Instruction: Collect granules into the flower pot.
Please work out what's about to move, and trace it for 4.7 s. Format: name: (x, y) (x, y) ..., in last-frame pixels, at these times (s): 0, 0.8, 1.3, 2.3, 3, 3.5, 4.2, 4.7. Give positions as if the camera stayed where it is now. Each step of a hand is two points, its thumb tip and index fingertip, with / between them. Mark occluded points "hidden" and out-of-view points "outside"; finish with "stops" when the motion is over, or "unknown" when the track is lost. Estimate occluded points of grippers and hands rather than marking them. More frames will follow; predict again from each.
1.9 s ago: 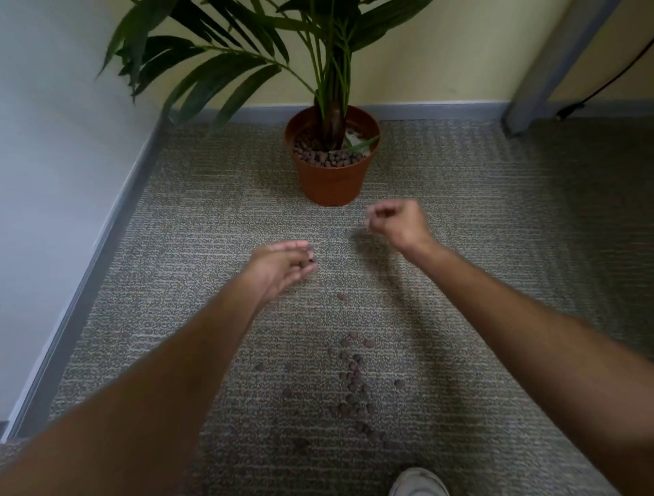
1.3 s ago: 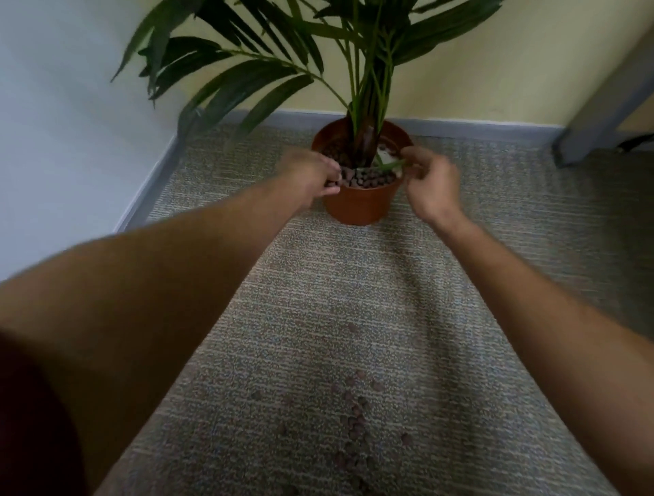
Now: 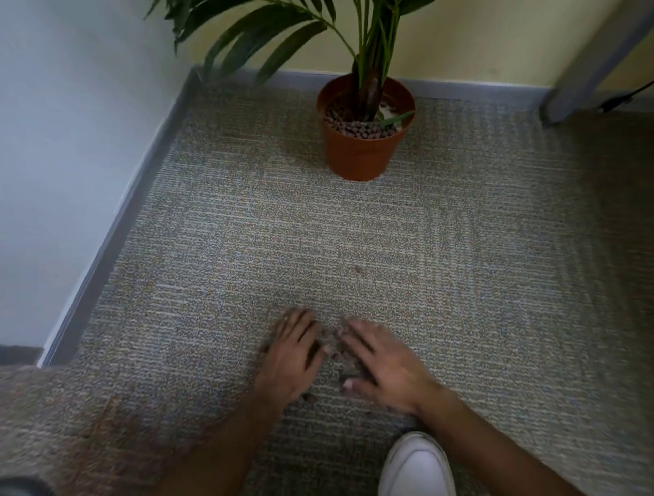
handful of brown clay granules: (335, 350) (341, 347) (350, 333) (366, 307) (332, 153) (340, 123) hidden hidden
left hand: (322, 342)/(312, 316) (329, 349)/(312, 316) (341, 341)/(344, 344) (361, 293)/(373, 300) (324, 123)/(349, 131) (316, 59)/(340, 98) (340, 392)/(330, 326) outside/(335, 429)
right hand: (349, 374)/(349, 323) (350, 357)/(346, 329) (355, 341)/(348, 336) (364, 282)/(357, 297) (412, 131)/(401, 122) (395, 95)/(388, 86) (356, 337)/(350, 307) (343, 414)/(334, 361)

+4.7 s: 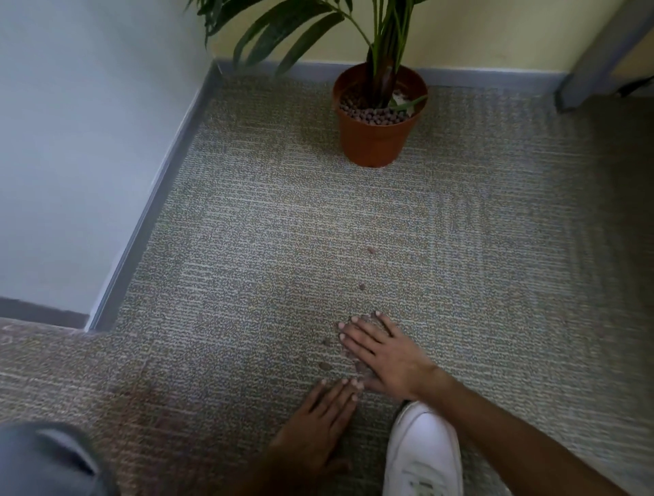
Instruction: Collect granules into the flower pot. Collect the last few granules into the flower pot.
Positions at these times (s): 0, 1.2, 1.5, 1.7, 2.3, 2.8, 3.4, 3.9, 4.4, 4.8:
handful of brown clay granules: (353, 366) (363, 337) (360, 337) (353, 340) (353, 328) (368, 280) (362, 115) hidden hidden hidden
left hand: (352, 460)/(348, 397) (343, 360)/(331, 323) (354, 360)/(341, 308) (347, 353)/(346, 319) (347, 332)/(353, 324) (367, 268)/(371, 262) (358, 76)/(375, 93) (344, 138)/(347, 144) (327, 367)/(324, 339) (327, 376)/(327, 373)
right hand: (356, 380)/(347, 335) (364, 349)/(359, 319) (371, 355)/(367, 307) (360, 353)/(354, 326) (358, 332)/(354, 322) (395, 293)/(369, 272) (422, 81)/(421, 74) (413, 175)/(403, 170) (347, 398)/(344, 365) (350, 378)/(346, 370)

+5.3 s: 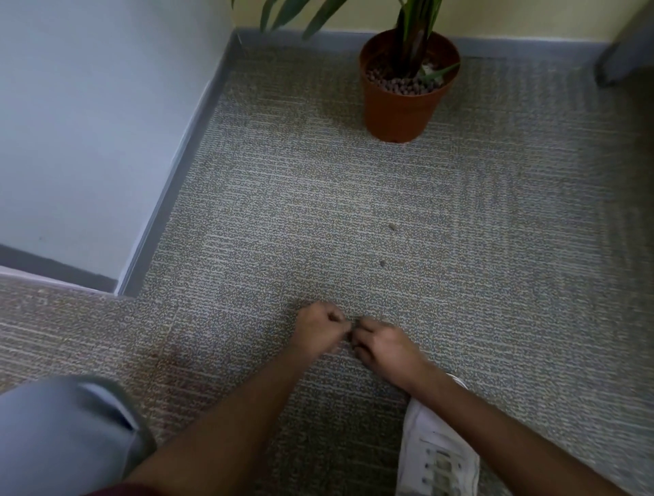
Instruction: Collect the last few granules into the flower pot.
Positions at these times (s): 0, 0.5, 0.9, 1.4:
few brown clay granules: (347, 327) (339, 279) (369, 266) (380, 258)
left hand: (343, 321)/(343, 324) (343, 262)/(346, 266) (379, 257)/(374, 255) (383, 261)/(387, 261)
right hand: (357, 349)/(358, 347) (393, 283)/(387, 284) (397, 238)/(393, 236) (403, 225)/(393, 225)

